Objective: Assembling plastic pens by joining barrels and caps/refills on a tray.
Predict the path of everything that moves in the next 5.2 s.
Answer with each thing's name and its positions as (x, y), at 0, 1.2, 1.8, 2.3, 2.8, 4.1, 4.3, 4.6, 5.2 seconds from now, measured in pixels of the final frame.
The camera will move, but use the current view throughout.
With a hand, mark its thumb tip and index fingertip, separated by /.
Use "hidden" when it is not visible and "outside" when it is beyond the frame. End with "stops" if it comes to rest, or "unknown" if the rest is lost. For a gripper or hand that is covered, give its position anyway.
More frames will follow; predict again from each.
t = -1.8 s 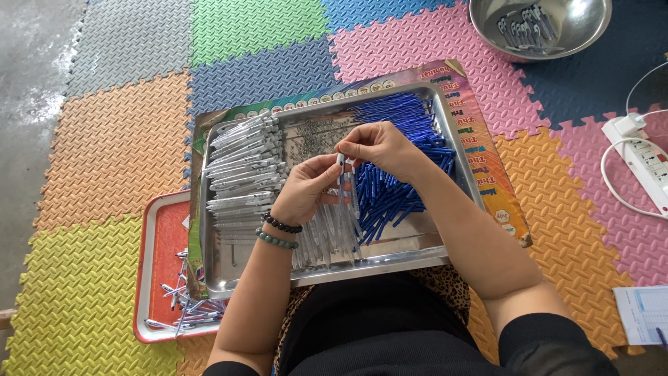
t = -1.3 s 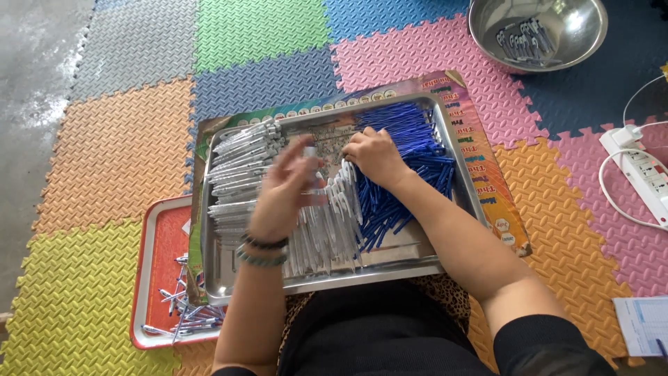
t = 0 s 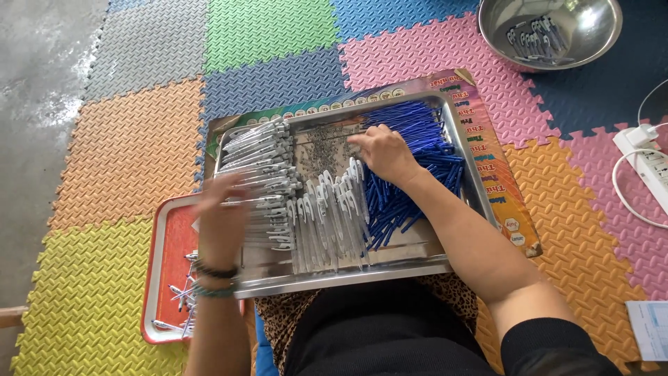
clear pen barrel with white clip: hidden hidden (330, 172) (343, 181) (339, 176) (345, 181) (338, 179) (336, 176) (341, 180)
left hand: (245, 195)/(243, 172) (328, 172)/(322, 175) (337, 160)/(332, 161) (344, 167)/(346, 160) (332, 159)/(336, 141) (339, 171)/(348, 164) (333, 164)/(338, 146) (328, 160)/(332, 141) (336, 166)/(344, 162)
right hand: (362, 149)/(353, 144) (357, 143)/(361, 146) (359, 131)/(360, 138) (347, 148)/(346, 150) (405, 138)/(405, 135) (355, 139)/(345, 124) (367, 169)/(382, 167) (369, 172)/(378, 173) (374, 117)/(373, 119)

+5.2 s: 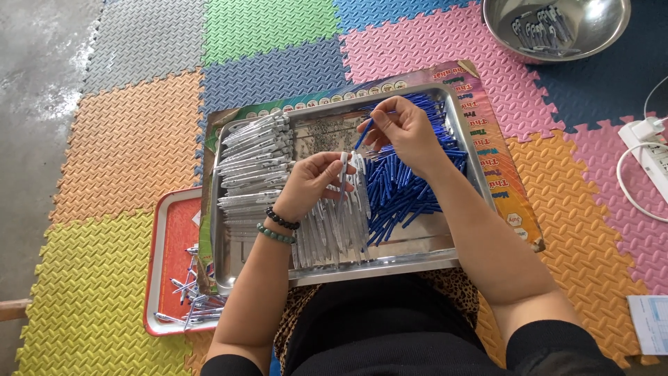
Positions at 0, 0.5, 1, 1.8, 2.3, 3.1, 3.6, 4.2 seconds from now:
clear pen barrel with white clip: (342, 175) (346, 180) (347, 180) (346, 180) (345, 181) (326, 167) (149, 244) hidden
blue plastic pen tube: (364, 135) (358, 142) (353, 154) (348, 171) (348, 172) (326, 156) hidden hidden
left hand: (337, 161)/(346, 157) (342, 165)/(350, 161) (343, 165)/(351, 162) (340, 165)/(348, 162) (342, 165)/(350, 164) (318, 151)/(329, 145) (119, 217)/(103, 208) (164, 262)/(146, 267)
right hand: (376, 111)/(376, 113) (370, 117)/(369, 120) (357, 137)/(353, 139) (348, 153)/(351, 156) (349, 156)/(354, 158) (358, 134)/(361, 133) (362, 143)/(368, 138) (371, 140)/(371, 136)

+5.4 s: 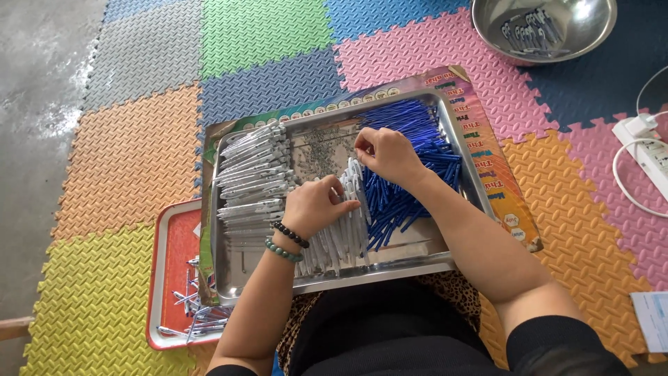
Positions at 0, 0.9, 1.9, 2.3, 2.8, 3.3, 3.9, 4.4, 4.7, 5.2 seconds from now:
thin blue ink refill: hidden hidden hidden hidden hidden hidden hidden (357, 147) (353, 167) hidden
left hand: (359, 205)/(338, 198) (334, 171)/(336, 158) (346, 177)/(342, 163) (347, 177)/(343, 162) (347, 177)/(344, 163) (346, 176)/(340, 152) (339, 173)/(339, 150) (341, 176)/(341, 154) (347, 184)/(347, 163) (342, 177)/(339, 148)
right hand: (360, 153)/(361, 151) (350, 152)/(350, 143) (343, 152)/(347, 146) (344, 152)/(345, 148) (344, 151)/(347, 147) (373, 145)/(372, 144) (397, 134)/(396, 133) (366, 139)/(363, 137) (356, 149)/(353, 146) (376, 163)/(378, 160)

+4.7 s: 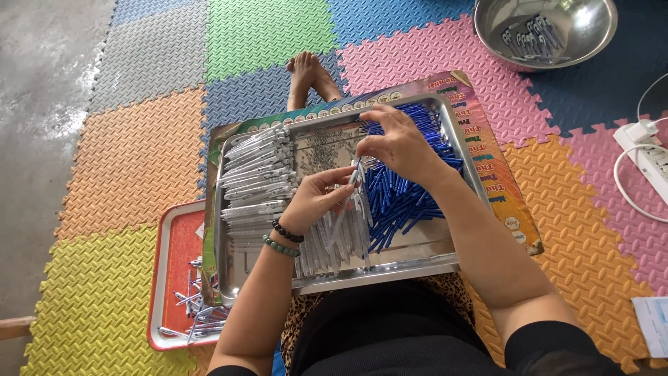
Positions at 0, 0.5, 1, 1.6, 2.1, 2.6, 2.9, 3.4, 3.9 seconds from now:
blue plastic pen tube: hidden hidden hidden (366, 158) (363, 161) (355, 170) (353, 173) (351, 178) (351, 178)
left hand: (350, 187)/(351, 166) (345, 180)/(342, 151) (339, 173)/(338, 149) (354, 189)/(356, 169) (353, 189)/(357, 170) (349, 186)/(353, 169) stops
right hand: (359, 152)/(357, 149) (379, 167)/(381, 163) (378, 162)/(382, 161) (374, 139)/(374, 145) (368, 146)/(363, 144) (358, 158)/(358, 152) (358, 160)/(354, 160) (354, 163)/(356, 165) (352, 163)/(355, 166)

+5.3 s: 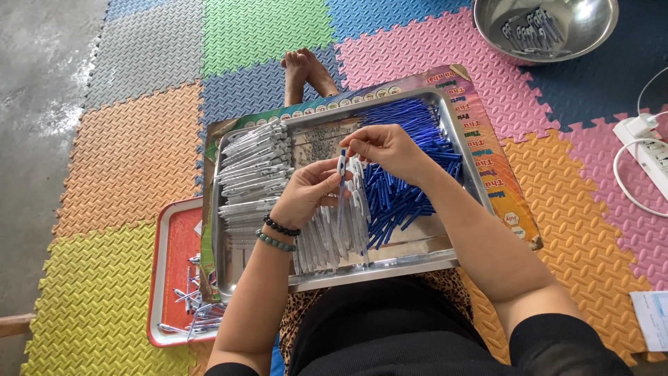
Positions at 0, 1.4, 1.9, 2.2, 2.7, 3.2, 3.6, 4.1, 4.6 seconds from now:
clear pen barrel with white clip: (341, 179) (318, 170) (162, 265) (191, 282) hidden hidden hidden hidden hidden
clear pen barrel with white clip: hidden hidden hidden hidden hidden (336, 185) (354, 175) (348, 178) (346, 179)
left hand: (337, 174)/(342, 159) (319, 164)/(315, 136) (153, 248)/(163, 268) (198, 283)/(189, 268) (315, 208)/(306, 207) (341, 182)/(335, 182) (353, 173)/(350, 151) (348, 176)/(340, 148) (344, 174)/(336, 145)
right hand: (351, 144)/(344, 145) (357, 137)/(350, 129) (359, 149)/(359, 149) (361, 150)/(358, 150) (359, 150)/(362, 149) (357, 128)/(356, 130) (353, 134)/(353, 135) (356, 142)/(351, 144) (403, 123)/(403, 121)

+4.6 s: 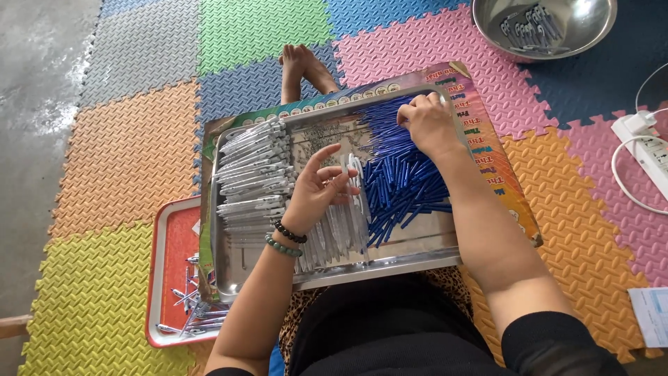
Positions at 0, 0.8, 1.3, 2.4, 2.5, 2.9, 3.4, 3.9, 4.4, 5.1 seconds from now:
clear pen barrel with white clip: (345, 179) (353, 188) (347, 181) (353, 190) (354, 190) (353, 188) (351, 186) (351, 187) (353, 188) (339, 177)
blue plastic pen tube: hidden hidden hidden (361, 155) (361, 156) (356, 160) (353, 165) (351, 175) (353, 176) (337, 162)
left hand: (344, 174)/(336, 145) (352, 185)/(354, 164) (345, 175)/(338, 142) (350, 186)/(354, 166) (350, 188)/(355, 168) (350, 187)/(354, 170) (346, 182)/(351, 165) (346, 182)/(351, 165) (347, 183)/(352, 167) (335, 171)/(338, 155)
right hand: (403, 122)/(402, 121) (370, 132)/(361, 128) (383, 173)/(385, 164) (361, 144)/(365, 134) (360, 145)/(363, 135) (357, 145)/(355, 141) (354, 147)/(351, 148) (350, 158)/(353, 159) (349, 163)/(355, 162) (355, 138)/(355, 136)

